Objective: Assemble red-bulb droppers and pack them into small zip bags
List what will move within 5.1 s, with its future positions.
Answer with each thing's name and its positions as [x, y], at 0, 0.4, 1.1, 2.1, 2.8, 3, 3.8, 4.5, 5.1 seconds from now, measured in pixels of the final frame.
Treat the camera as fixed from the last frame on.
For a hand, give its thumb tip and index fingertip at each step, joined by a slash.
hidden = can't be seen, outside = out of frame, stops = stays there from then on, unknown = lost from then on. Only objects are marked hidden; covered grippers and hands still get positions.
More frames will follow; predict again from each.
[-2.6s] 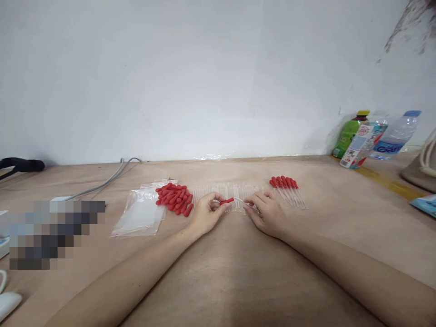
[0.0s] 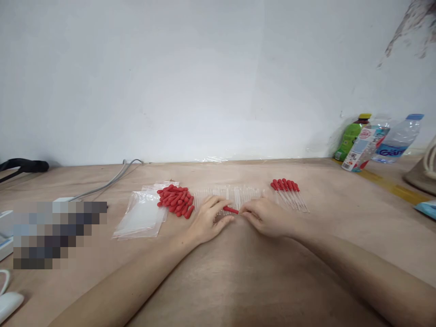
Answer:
red rubber bulb: [231, 210] [275, 185] [274, 186] [274, 186] [274, 186] [274, 186] [274, 186] hidden hidden
clear dropper tube: [244, 214] [285, 195] hidden [283, 199] [283, 199] [283, 199] [283, 199] hidden hidden
red rubber bulb: hidden hidden hidden [228, 204] [226, 208] [228, 211] [228, 216] [269, 184] [269, 186]
clear dropper tube: hidden hidden hidden [242, 206] [240, 211] [241, 213] [241, 216] [276, 194] hidden
left hand: [231, 215]/[233, 204] [190, 211]/[186, 207] [189, 216]/[184, 215] [227, 206]/[228, 204] [227, 209]/[231, 210] [229, 212]/[233, 214] [233, 219]/[233, 221] [226, 214]/[230, 201] [226, 213]/[229, 204]
right hand: [247, 211]/[245, 219] [282, 185]/[288, 193] unknown

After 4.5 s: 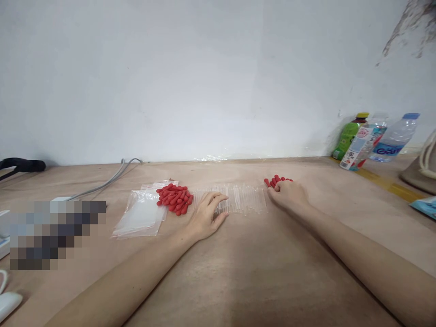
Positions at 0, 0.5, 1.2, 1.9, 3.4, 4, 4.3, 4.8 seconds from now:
red rubber bulb: hidden hidden hidden hidden [225, 203] [227, 209] stops
clear dropper tube: hidden hidden hidden [256, 197] [239, 206] [240, 211] stops
left hand: [226, 212]/[230, 199] [226, 212]/[228, 202] [186, 197]/[181, 199] [192, 199]/[188, 201] [228, 205]/[231, 203] [231, 211]/[234, 212] [231, 212]/[233, 212] [233, 216]/[236, 215]
right hand: [273, 188]/[278, 199] [267, 190]/[275, 199] [263, 191]/[268, 196] [255, 195]/[259, 197] [242, 208]/[238, 208] [244, 208]/[240, 211] [243, 209]/[239, 212] [240, 211]/[240, 217]

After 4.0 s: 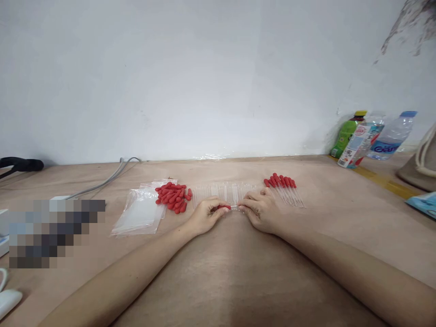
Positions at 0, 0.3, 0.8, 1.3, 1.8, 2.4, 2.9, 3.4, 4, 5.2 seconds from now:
red rubber bulb: [225, 207] [226, 208] [227, 210] [241, 185] [278, 185] hidden hidden hidden hidden hidden
clear dropper tube: [238, 209] [238, 209] [238, 211] [251, 193] hidden hidden hidden hidden hidden hidden
clear dropper tube: hidden hidden hidden hidden hidden hidden hidden [253, 195] [241, 197] [238, 198]
left hand: [229, 209]/[232, 210] [230, 210]/[232, 210] [231, 213]/[234, 213] [225, 210]/[226, 194] [223, 211]/[226, 203] [227, 208]/[222, 195] [193, 188]/[188, 190] [191, 188]/[186, 193] [217, 202]/[216, 202] [222, 200]/[226, 198]
right hand: [242, 206]/[238, 209] [241, 207]/[238, 210] [238, 209]/[238, 215] [253, 193]/[253, 200] [274, 186]/[279, 196] [258, 192]/[264, 200] [259, 192]/[264, 202] [254, 194]/[257, 197] [246, 200]/[242, 199] [244, 202]/[242, 203]

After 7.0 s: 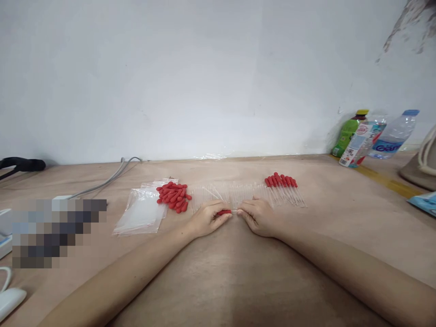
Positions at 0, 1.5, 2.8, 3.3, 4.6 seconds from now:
red rubber bulb: hidden hidden hidden [186, 172] [225, 204]
clear dropper tube: hidden hidden hidden [247, 193] [239, 205]
left hand: [230, 214]/[232, 216] [217, 200]/[217, 200] [173, 182]/[171, 182] [195, 173]/[194, 170] [229, 207]/[232, 203]
right hand: [240, 211]/[241, 217] [270, 188]/[277, 197] [267, 190]/[271, 194] [251, 195]/[250, 195] [243, 208]/[237, 206]

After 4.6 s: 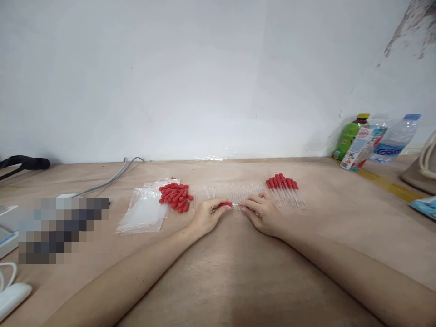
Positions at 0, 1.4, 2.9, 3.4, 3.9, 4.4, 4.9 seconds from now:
red rubber bulb: hidden hidden hidden hidden [218, 194] [224, 202] [225, 207]
clear dropper tube: hidden hidden hidden hidden [243, 194] [238, 203] [238, 208]
left hand: [230, 207]/[234, 204] [230, 209]/[233, 205] [189, 188]/[187, 191] [194, 194]/[192, 196] [219, 195]/[218, 195] [227, 205]/[225, 200] [227, 207]/[229, 208]
right hand: [245, 209]/[239, 207] [240, 208]/[239, 211] [265, 193]/[269, 204] [262, 190]/[266, 197] [248, 199]/[246, 196] [245, 206]/[241, 206] [244, 209]/[239, 210]

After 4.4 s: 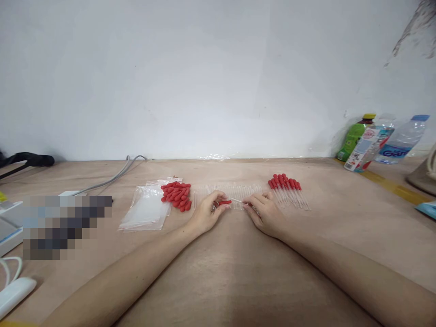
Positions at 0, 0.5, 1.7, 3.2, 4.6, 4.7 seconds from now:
red rubber bulb: [225, 202] [227, 207] [227, 213] [263, 185] stops
clear dropper tube: [240, 203] [239, 208] [239, 213] [268, 194] stops
red rubber bulb: hidden hidden hidden [183, 185] [221, 198] [224, 202]
left hand: [229, 205]/[227, 200] [229, 207]/[231, 208] [232, 215]/[233, 215] [192, 184]/[189, 185] [225, 202]/[226, 198] [225, 204]/[224, 202]
right hand: [247, 206]/[243, 206] [246, 209]/[241, 210] [242, 211]/[244, 221] [264, 192]/[268, 203] [252, 204]/[248, 203] [251, 204]/[248, 205]

